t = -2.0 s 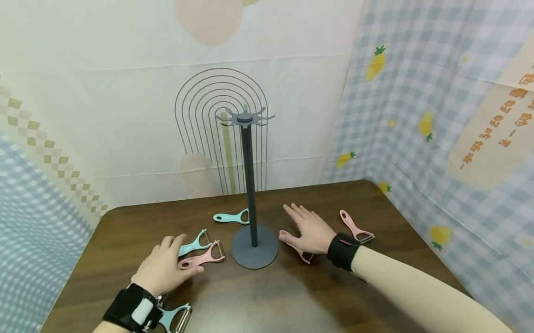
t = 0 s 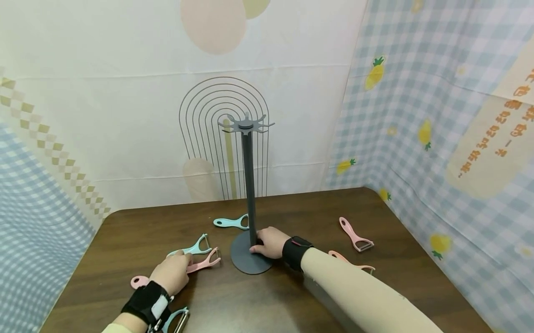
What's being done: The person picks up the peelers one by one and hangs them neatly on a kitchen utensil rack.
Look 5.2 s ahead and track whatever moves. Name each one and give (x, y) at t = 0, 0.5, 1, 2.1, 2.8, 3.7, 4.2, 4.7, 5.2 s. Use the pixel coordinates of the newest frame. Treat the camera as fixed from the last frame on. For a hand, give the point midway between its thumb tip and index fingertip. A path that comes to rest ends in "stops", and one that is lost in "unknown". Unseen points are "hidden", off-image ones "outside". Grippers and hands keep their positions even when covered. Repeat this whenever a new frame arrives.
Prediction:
pink peeler: (204, 264) (199, 258) (192, 233) (217, 152) (225, 135) (231, 136) (233, 141) stops
left hand: (189, 271) (190, 268) (187, 239) (218, 149) (225, 133) (230, 134) (217, 178) (200, 243) (195, 260)

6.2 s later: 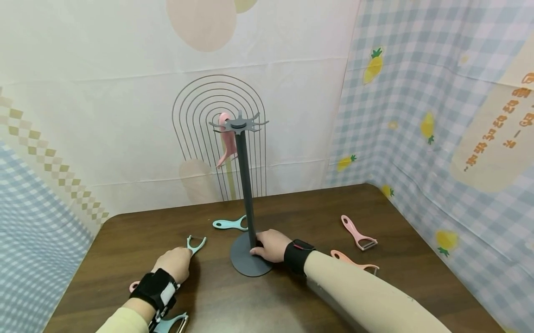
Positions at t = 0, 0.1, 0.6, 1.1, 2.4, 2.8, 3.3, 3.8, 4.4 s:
light blue peeler: (192, 252) (192, 252) (187, 246) (184, 239) (194, 185) (194, 170) (195, 150) (198, 145) (206, 142)
left hand: (188, 264) (187, 264) (183, 254) (182, 240) (194, 183) (193, 163) (195, 143) (197, 140) (206, 134)

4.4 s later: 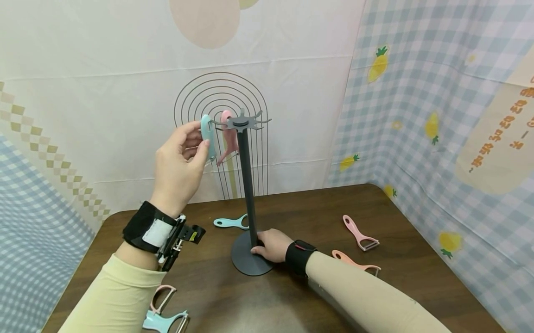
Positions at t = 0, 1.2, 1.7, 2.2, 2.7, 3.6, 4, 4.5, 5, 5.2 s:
light blue peeler: (208, 140) (224, 147) stops
light blue peeler: (233, 222) (233, 222) (233, 222) (234, 223) (232, 221) (223, 228) (224, 229) (219, 231) stops
left hand: (208, 132) (212, 160) (229, 214) (230, 223) (228, 232) (213, 240) (215, 238) (211, 239) (208, 239) (208, 235)

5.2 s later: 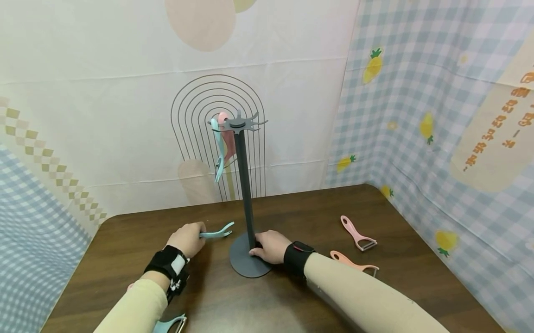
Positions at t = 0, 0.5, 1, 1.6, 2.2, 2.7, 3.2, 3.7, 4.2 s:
light blue peeler: (214, 234) (205, 227) (199, 230) (190, 205) (195, 186) (198, 172) (206, 159) (212, 157) (219, 157)
left hand: (206, 237) (204, 227) (203, 221) (191, 199) (196, 180) (199, 167) (207, 153) (215, 148) (220, 147)

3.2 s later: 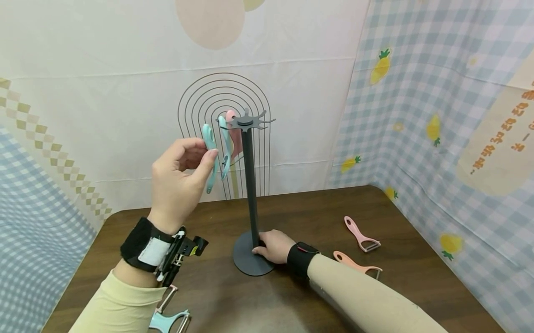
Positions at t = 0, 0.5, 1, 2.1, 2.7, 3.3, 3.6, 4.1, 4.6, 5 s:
light blue peeler: (212, 157) (218, 155) (224, 155) (234, 155) stops
pink peeler: (148, 284) (148, 284) (148, 284) (148, 284) (148, 284) (156, 287) (158, 279) (157, 272) (154, 269) (157, 265)
left hand: (214, 150) (222, 146) (227, 145) (193, 222) (146, 279) (146, 287) (145, 283) (142, 279) (143, 277) (143, 271)

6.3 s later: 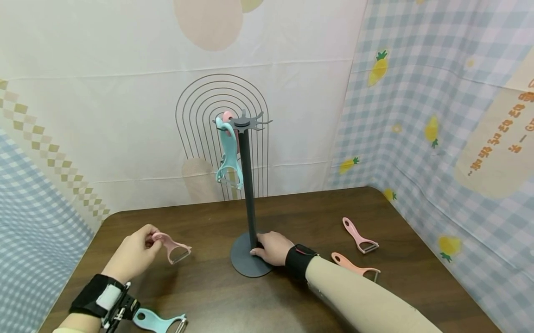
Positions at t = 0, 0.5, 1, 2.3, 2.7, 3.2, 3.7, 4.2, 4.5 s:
pink peeler: (169, 245) (170, 244) (172, 224) (229, 172) (237, 166) (240, 163) stops
left hand: (163, 239) (166, 233) (172, 208) (223, 156) (232, 150) (236, 147) (238, 147) (238, 149) (233, 159)

